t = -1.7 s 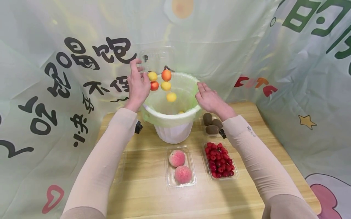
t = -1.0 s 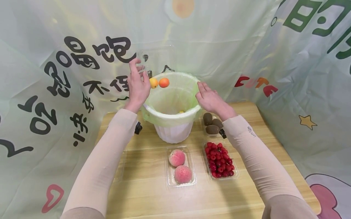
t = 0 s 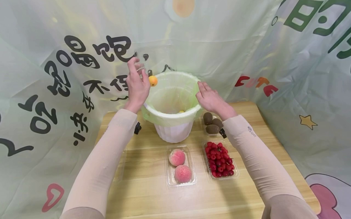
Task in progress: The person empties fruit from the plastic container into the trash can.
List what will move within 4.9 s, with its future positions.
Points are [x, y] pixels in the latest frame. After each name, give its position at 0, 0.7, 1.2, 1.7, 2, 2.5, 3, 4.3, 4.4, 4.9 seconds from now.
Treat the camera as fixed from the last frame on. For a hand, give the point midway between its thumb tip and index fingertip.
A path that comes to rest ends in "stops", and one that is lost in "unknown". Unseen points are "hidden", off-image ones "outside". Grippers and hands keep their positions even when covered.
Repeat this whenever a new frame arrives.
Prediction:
clear plastic container: [156, 65] [156, 65] [153, 65] [147, 67] [142, 70] [136, 80] [128, 93] [132, 129] [133, 132] [136, 142]
small yellow and orange fruits: [153, 80] [176, 111] stops
left hand: [143, 64] [144, 64] [140, 66] [135, 69] [131, 71] [125, 79] [113, 91] [119, 123] [121, 125] [124, 134]

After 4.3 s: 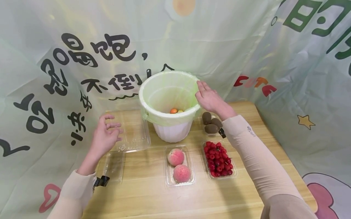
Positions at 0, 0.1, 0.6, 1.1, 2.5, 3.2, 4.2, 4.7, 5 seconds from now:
clear plastic container: [131, 129] [131, 132] [134, 142] [138, 153] [147, 167] [147, 167] [142, 168] stops
left hand: [118, 123] [120, 125] [123, 134] [130, 147] [139, 158] [139, 159] [159, 150] [168, 151] [168, 151]

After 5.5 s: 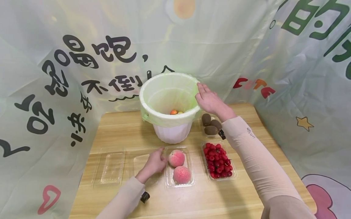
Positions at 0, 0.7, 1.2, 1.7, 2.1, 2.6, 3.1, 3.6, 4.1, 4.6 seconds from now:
clear plastic container: [179, 167] [179, 167] [178, 166] [175, 163] [170, 160] [167, 156] [164, 150] [162, 147] [162, 143] [163, 135]
pink peach: [176, 158] [177, 158] [177, 157] [172, 153] [167, 151] [163, 145] [161, 138] [161, 135] [160, 130] [160, 119]
pink peach: [182, 175] [182, 175] [180, 174] [176, 171] [171, 169] [167, 164] [166, 159] [165, 158] [164, 154] [161, 144]
left hand: [167, 154] [170, 160] [169, 160] [165, 157] [159, 154] [156, 149] [153, 142] [152, 138] [152, 134] [153, 124]

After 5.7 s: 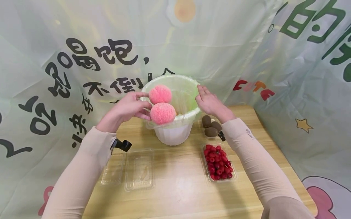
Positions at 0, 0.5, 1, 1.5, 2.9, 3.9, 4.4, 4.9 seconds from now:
clear plastic container: [166, 109] [167, 100] [169, 94] [168, 91] [164, 84] stops
pink peach: [160, 95] [160, 86] [160, 83] [158, 81] [159, 78] [161, 78] [167, 94] [168, 92]
pink peach: [163, 114] [165, 103] [166, 99] [165, 97] [164, 96] [163, 95] [171, 114] hidden
left hand: [155, 101] [155, 93] [156, 90] [154, 87] [151, 79] [152, 77] stops

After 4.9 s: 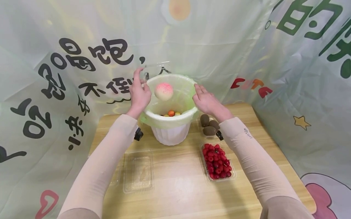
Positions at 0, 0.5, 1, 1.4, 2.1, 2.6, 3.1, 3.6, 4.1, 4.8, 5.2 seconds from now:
clear plastic container: [159, 82] [155, 73] [153, 69] [154, 75] [166, 108] [172, 134] [177, 152] [177, 163] [180, 168] [181, 172] [181, 173]
pink peach: [164, 91] [165, 103] [166, 115] stops
left hand: [147, 75] [144, 70] [143, 69] [144, 73] [152, 96] [158, 122] [166, 140] [168, 151] [171, 161] [171, 164] [170, 166]

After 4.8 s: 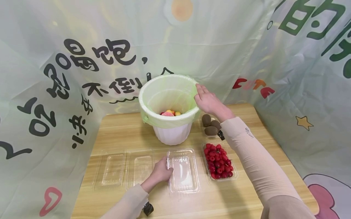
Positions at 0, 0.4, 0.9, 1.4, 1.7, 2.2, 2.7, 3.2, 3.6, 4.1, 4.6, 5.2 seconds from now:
left hand: [173, 163] [172, 165] [172, 166] [169, 161] [153, 146] [120, 100] [132, 81] [142, 80] [148, 86] [150, 89] unknown

